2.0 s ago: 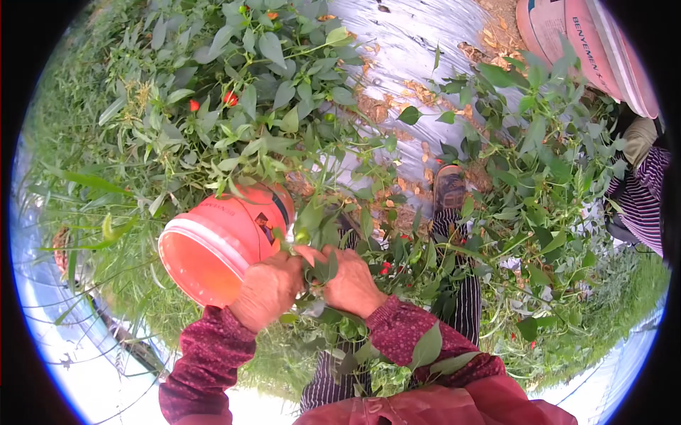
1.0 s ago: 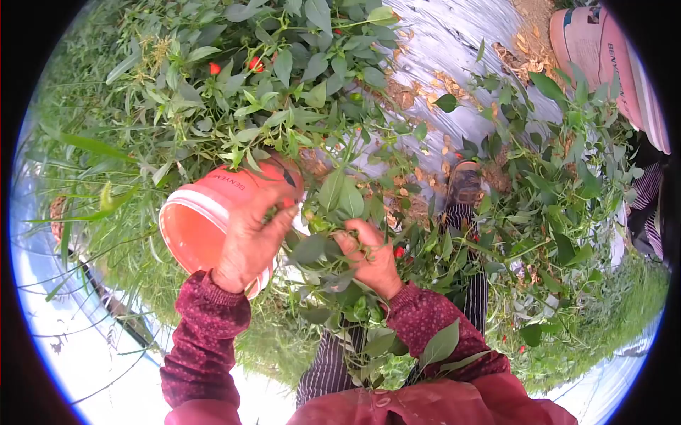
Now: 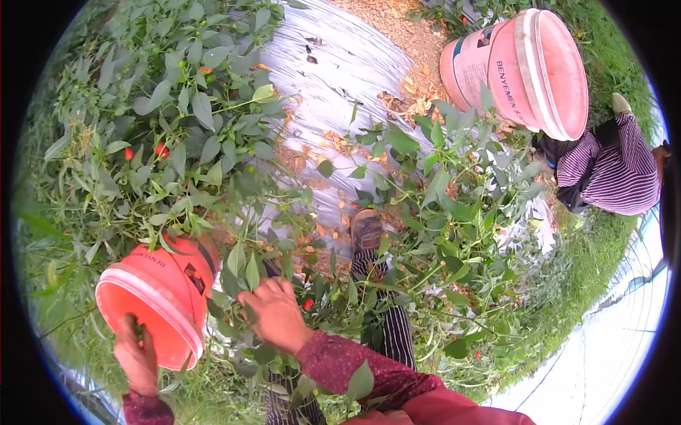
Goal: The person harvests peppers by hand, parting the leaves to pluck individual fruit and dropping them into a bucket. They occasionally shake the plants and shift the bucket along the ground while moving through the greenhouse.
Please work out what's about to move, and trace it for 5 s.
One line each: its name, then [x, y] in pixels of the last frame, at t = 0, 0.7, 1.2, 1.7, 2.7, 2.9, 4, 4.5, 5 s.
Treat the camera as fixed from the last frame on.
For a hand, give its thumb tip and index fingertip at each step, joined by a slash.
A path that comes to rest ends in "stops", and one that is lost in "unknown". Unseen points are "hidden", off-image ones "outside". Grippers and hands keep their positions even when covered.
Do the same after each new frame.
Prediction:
orange bucket with white rim: [158, 297] [158, 297] [158, 297] [158, 297] [127, 316] [136, 315] [157, 317] [120, 335] [134, 304]
left hand: [141, 328]/[133, 316] [278, 242]/[261, 217] [262, 256]/[265, 238] [259, 259]/[251, 236] [127, 319]/[120, 309] [101, 248]/[101, 241] [170, 364]/[163, 354] [205, 343]/[199, 337] [197, 336]/[188, 329]
right hand: [248, 315]/[242, 294] [257, 338]/[248, 328] [257, 344]/[254, 336] [259, 347]/[251, 341] [342, 225]/[331, 203] [187, 315]/[178, 302] [168, 322]/[164, 294] [133, 369]/[124, 336] [147, 317]/[146, 289]

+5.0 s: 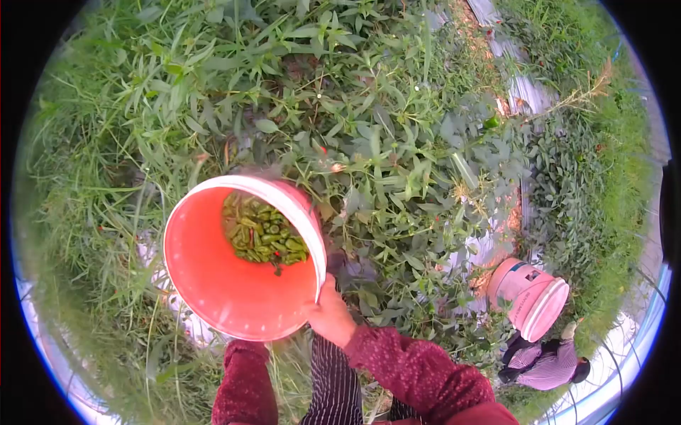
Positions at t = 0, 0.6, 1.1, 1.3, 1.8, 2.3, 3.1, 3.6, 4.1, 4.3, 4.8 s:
orange bucket with white rim: [247, 255] [213, 261] [234, 219] [236, 214] stops
left hand: [225, 307]/[216, 291] [253, 306]/[245, 288] [264, 312]/[236, 308] [261, 324]/[241, 324] [298, 324]/[295, 318] [316, 337]/[313, 327] [421, 349]/[415, 342] [415, 351]/[409, 343] [390, 360]/[382, 350] [397, 365]/[388, 354] [474, 295]/[475, 283]
right hand: [305, 301]/[319, 274] [281, 322]/[298, 279] [300, 250]/[333, 217] [305, 263]/[339, 224] [445, 315]/[447, 295] [438, 359]/[445, 341] [411, 371]/[410, 361] [401, 369]/[399, 355] [389, 366]/[386, 367] [396, 365]/[393, 364] [442, 338]/[429, 329]

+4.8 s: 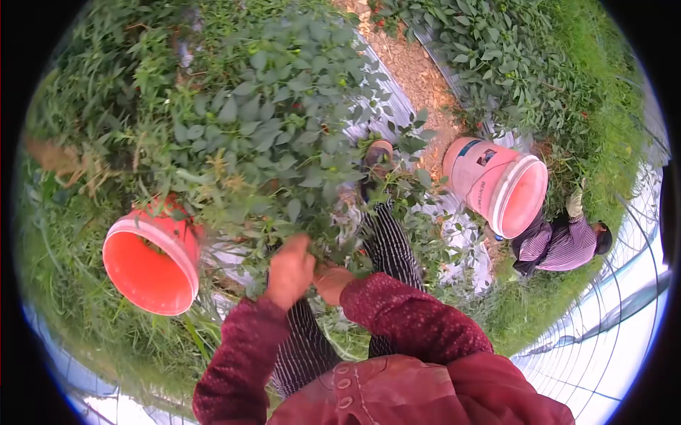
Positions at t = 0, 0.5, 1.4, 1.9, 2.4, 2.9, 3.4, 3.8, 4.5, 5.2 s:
red pepper: hidden hidden [235, 267] [235, 267] [235, 267] [235, 267] [229, 265] [260, 262] [319, 254] [300, 285]
left hand: [307, 254]/[307, 240] [289, 211]/[290, 198] [251, 304]/[255, 294] [264, 314]/[271, 300] [258, 308]/[258, 272] [257, 302]/[262, 287] [256, 309]/[264, 291] [253, 311]/[260, 294] [215, 320]/[219, 311] [179, 276]/[182, 279]
right hand: [325, 289]/[315, 280] [343, 218]/[338, 211] [274, 263]/[274, 248] [285, 298]/[287, 296] [281, 278]/[286, 276] [288, 303]/[288, 297] [257, 271]/[248, 262] [264, 295]/[270, 286] [336, 237]/[335, 242] [328, 279]/[321, 274]

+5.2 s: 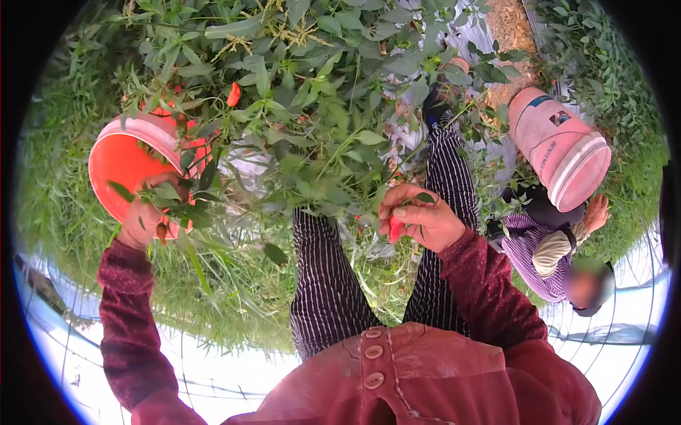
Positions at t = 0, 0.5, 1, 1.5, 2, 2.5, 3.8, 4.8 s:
red pepper: [396, 227] [356, 218] hidden hidden hidden hidden hidden hidden
left hand: [174, 193]/[178, 198] [205, 227]/[213, 213] [310, 214]/[314, 194] [294, 224]/[298, 215] [377, 179]/[380, 169] [332, 185]/[347, 166] [448, 40]/[456, 33] [388, 38]/[406, 32]
right hand: [399, 212]/[387, 202] [351, 234]/[337, 218] [365, 207]/[359, 193] [340, 186]/[333, 159] [314, 217]/[313, 210] [370, 211]/[355, 188] [412, 125]/[415, 105] [415, 86]/[419, 66]

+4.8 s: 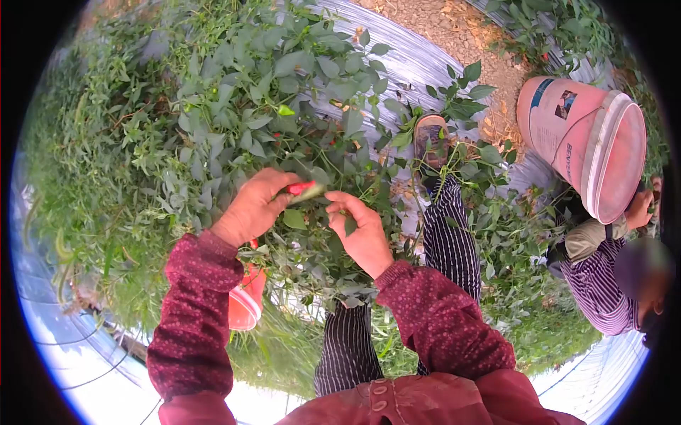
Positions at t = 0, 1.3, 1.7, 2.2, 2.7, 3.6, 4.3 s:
red pepper: [301, 188] [348, 199] [362, 193] [363, 196] [351, 220] [352, 204] hidden
handful of green peppers: hidden hidden hidden [266, 176] [250, 230] [324, 166] [383, 198]
left hand: [285, 198]/[298, 180] [330, 226]/[337, 192] [284, 156]/[280, 159] [251, 171]/[260, 185] [245, 221]/[261, 208] [311, 166]/[318, 153] [359, 190]/[366, 183]
right hand: [330, 218]/[329, 196] [335, 207]/[328, 189] [352, 191]/[344, 195] [356, 192]/[348, 193] [348, 206]/[343, 223] [344, 191]/[335, 190] [347, 220]/[338, 210]

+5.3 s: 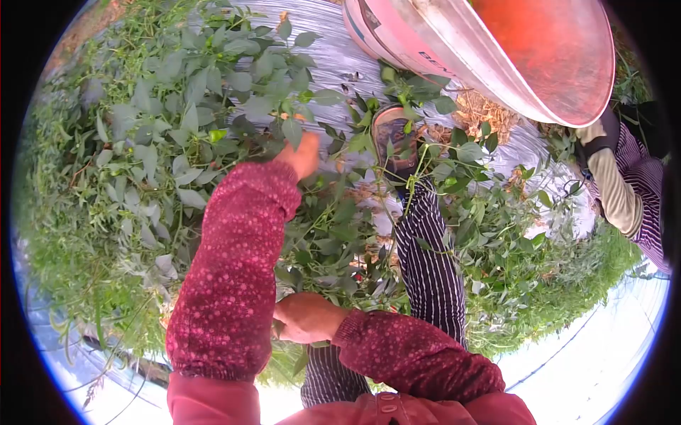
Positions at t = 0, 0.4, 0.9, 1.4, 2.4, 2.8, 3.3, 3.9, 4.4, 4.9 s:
handful of green peppers: hidden hidden [270, 311] [267, 292] [268, 268] [268, 269] [254, 272] [277, 378] outside outside
left hand: [323, 151]/[324, 148] [286, 162]/[284, 159] [246, 241]/[249, 220] [220, 255]/[233, 232] [228, 237]/[233, 215] [236, 259]/[225, 231] [243, 276]/[243, 267] [270, 399]/[265, 345] outside outside
right hand: [281, 334]/[265, 317] [285, 331]/[269, 312] [269, 321]/[263, 307] [261, 305]/[259, 290] [260, 282]/[261, 269] [260, 283]/[260, 270] [262, 285]/[244, 258] [282, 387]/[265, 370] outside outside

